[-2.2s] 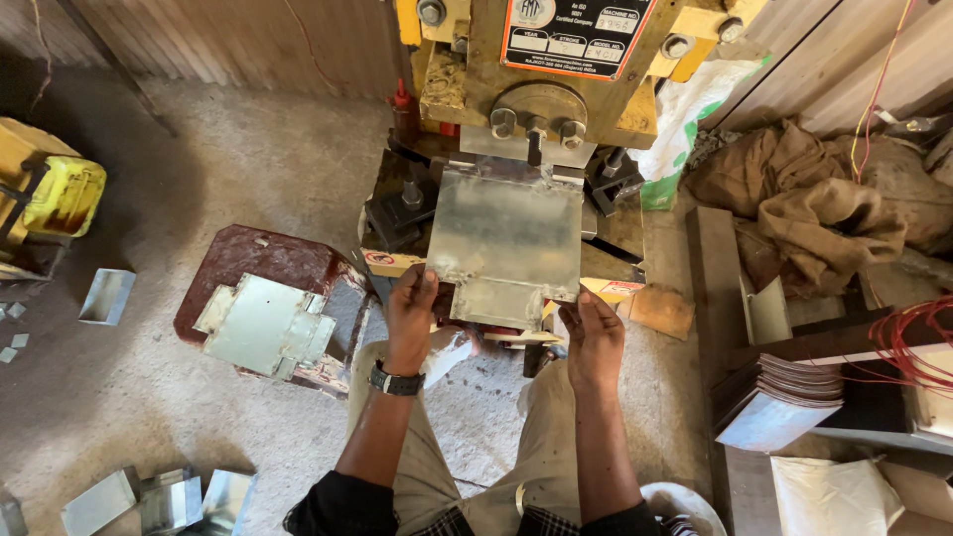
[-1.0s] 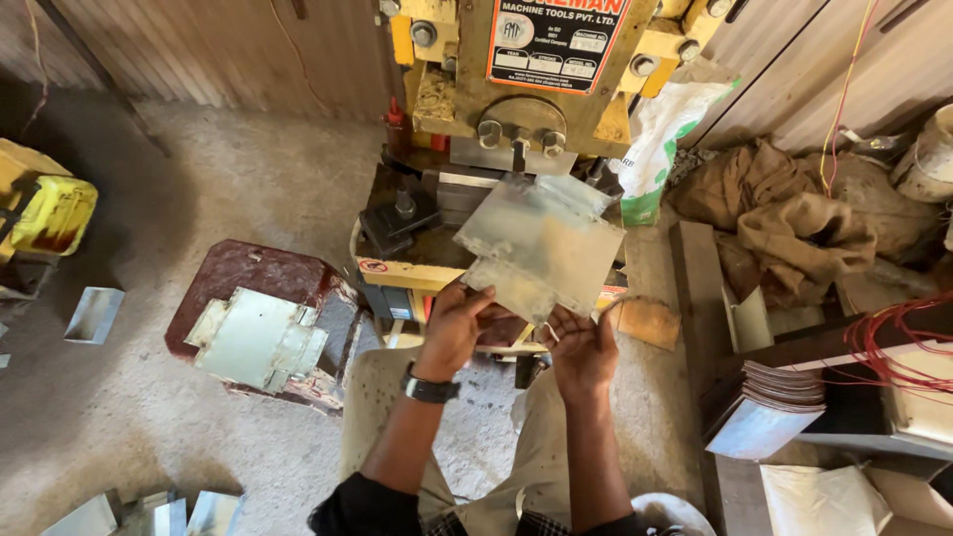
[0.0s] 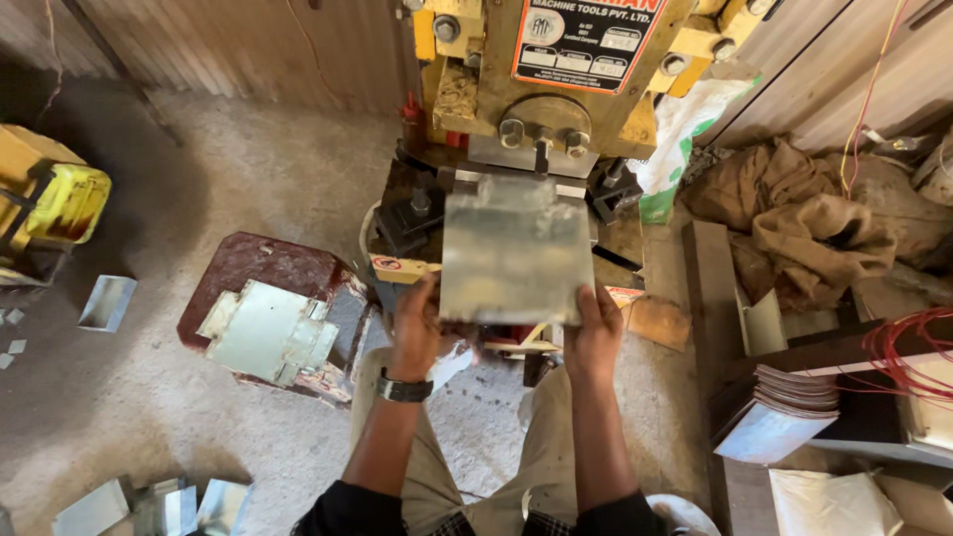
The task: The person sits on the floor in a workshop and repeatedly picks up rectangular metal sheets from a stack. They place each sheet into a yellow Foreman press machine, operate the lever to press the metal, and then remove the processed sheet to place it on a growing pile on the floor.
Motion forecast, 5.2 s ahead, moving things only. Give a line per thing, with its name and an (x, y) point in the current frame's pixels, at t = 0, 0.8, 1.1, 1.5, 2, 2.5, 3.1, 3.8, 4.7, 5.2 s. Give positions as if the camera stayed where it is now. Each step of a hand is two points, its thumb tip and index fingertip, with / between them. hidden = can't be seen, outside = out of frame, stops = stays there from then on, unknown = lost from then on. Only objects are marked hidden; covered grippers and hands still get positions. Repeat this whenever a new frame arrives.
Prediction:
notched metal sheet folded into a tray: (515, 259) (519, 240) (517, 238) (517, 230) (551, 252) (511, 215) (510, 215) (518, 209) (520, 260) (529, 210)
left hand: (426, 278)/(442, 274) (414, 263)/(456, 267) (410, 262)/(459, 264) (420, 276)/(464, 278) (420, 314)/(452, 303) (427, 324)/(454, 316) (425, 331)/(455, 326) (425, 337)/(456, 331) (482, 288)/(486, 266) (470, 249)/(465, 246)
right hand: (586, 289)/(577, 271) (630, 273)/(573, 254) (628, 273)/(571, 256) (587, 267)/(570, 258) (562, 302)/(563, 298) (510, 260)/(497, 270) (513, 259)/(494, 268) (527, 240)/(509, 247) (616, 267)/(575, 250) (580, 263)/(587, 253)

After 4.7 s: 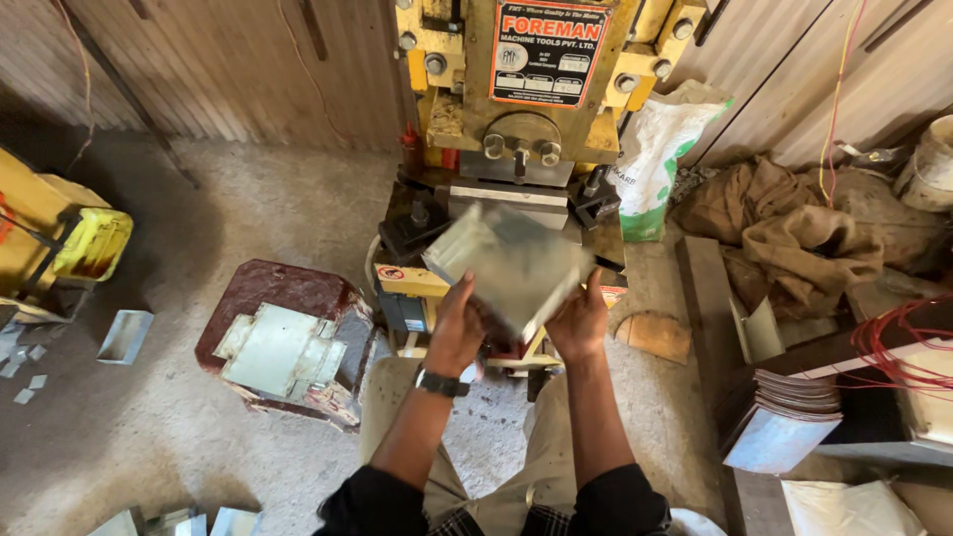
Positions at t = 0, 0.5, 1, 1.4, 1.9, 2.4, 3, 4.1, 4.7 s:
notched metal sheet folded into a tray: (509, 268) (517, 224) (512, 218) (512, 220) (517, 213) (508, 219) (429, 316) outside outside
left hand: (474, 293)/(477, 273) (463, 259)/(458, 257) (448, 250)/(442, 249) (452, 250)/(446, 250) (454, 249)/(447, 248) (472, 247)/(442, 217) (354, 368)/(336, 338) outside (253, 473)/(264, 479)
right hand: (599, 271)/(560, 257) (567, 271)/(573, 262) (562, 262)/(566, 261) (564, 263)/(569, 263) (566, 261)/(570, 261) (550, 254)/(574, 217) (491, 349)/(496, 346) (477, 370)/(473, 367) (501, 375)/(497, 374)

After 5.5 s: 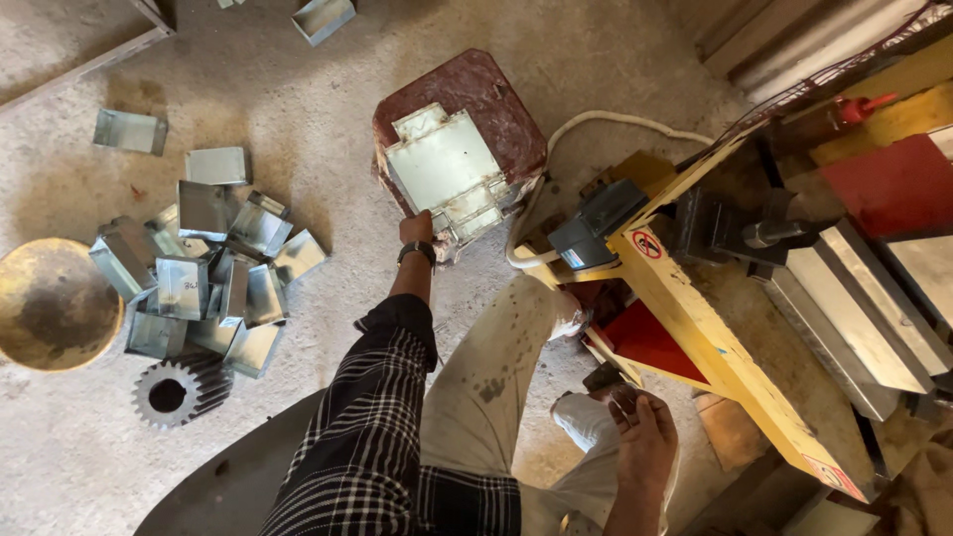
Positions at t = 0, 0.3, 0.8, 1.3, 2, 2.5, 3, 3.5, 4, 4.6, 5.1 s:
notched metal sheet with a dark dot: (444, 167) (448, 162) (530, 227) (699, 377) (771, 400) (799, 368) (817, 374) (815, 371) (819, 376) (886, 370) (875, 420)
left hand: (428, 206)/(425, 217) (443, 182)/(442, 188) (459, 275)/(471, 255) (600, 390)/(622, 368) (690, 391)/(706, 376) (692, 349)/(694, 345) (707, 339)/(706, 346) (712, 345)/(713, 345) (707, 343)/(712, 343) (728, 390)/(756, 376) (779, 416)/(768, 426)
right hand: (645, 401)/(640, 394) (645, 398)/(639, 394) (644, 403)/(633, 382) (699, 486)/(703, 467) (772, 503)/(773, 482) (803, 469)/(800, 450) (825, 484)/(807, 463) (815, 472)/(809, 451) (822, 477)/(808, 456) (881, 528)/(827, 447) outside/(847, 467)

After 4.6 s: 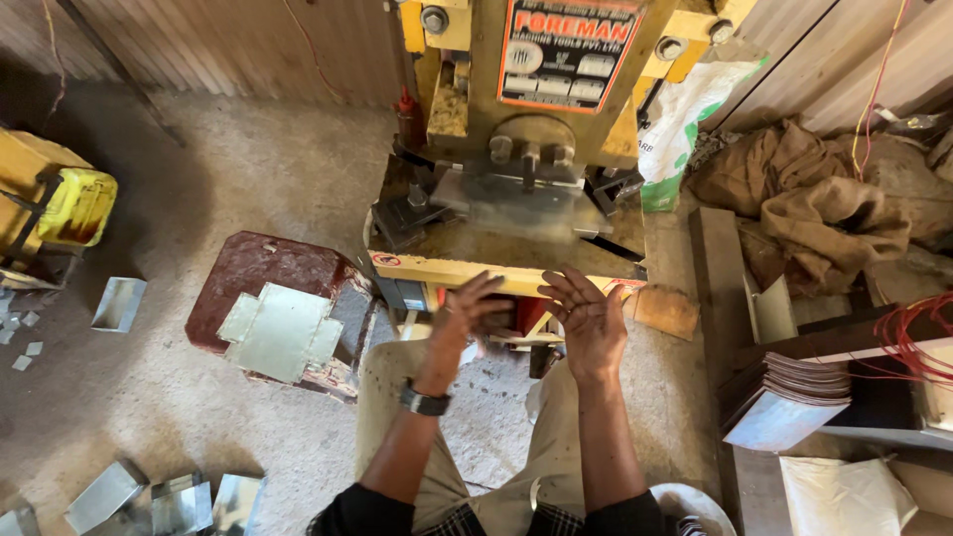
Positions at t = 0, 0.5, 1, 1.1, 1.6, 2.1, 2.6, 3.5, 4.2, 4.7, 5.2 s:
notched metal sheet with a dark dot: (514, 205) (556, 234) (523, 311) (509, 266) (508, 234) (503, 230) (507, 230) (538, 227) (522, 235) (518, 217) (520, 215)
left hand: (447, 300)/(479, 273) (513, 282)/(521, 293) (426, 258)/(459, 265) (413, 264)/(447, 263) (442, 266)/(450, 273) (436, 263)/(443, 265) (409, 260)/(438, 264) (413, 283)/(464, 271) (415, 299)/(454, 288) (410, 305)/(446, 296) (410, 314)/(444, 306)
right hand: (622, 287)/(564, 272) (644, 293)/(594, 270) (611, 309)/(589, 285) (584, 295)/(573, 268) (571, 267)/(564, 251) (571, 263)/(558, 248) (608, 260)/(565, 244) (606, 266)/(593, 259) (539, 289)/(528, 295) (517, 263)/(503, 272) (525, 264)/(510, 268)

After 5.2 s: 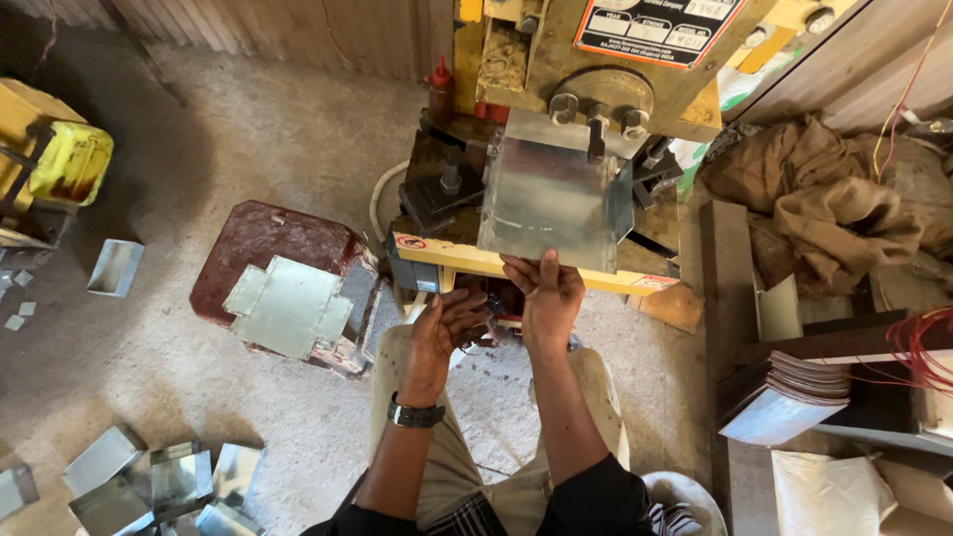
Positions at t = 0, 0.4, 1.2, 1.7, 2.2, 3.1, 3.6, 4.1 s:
notched metal sheet with a dark dot: (554, 201) (552, 204) (562, 193) (534, 242) (547, 230) (555, 181) (558, 175) (547, 190)
left hand: (433, 298)/(466, 291) (434, 298)/(468, 291) (443, 298)/(476, 293) (409, 261)/(482, 259) (493, 239)/(495, 248) (481, 211)/(471, 214) (482, 208)/(472, 207) (522, 218)/(489, 179)
right hand: (556, 252)/(538, 255) (556, 247)/(529, 259) (567, 233)/(532, 228) (601, 267)/(606, 293) (656, 263)/(606, 254) (608, 238)/(614, 237) (610, 233)/(618, 232) (600, 241)/(608, 222)

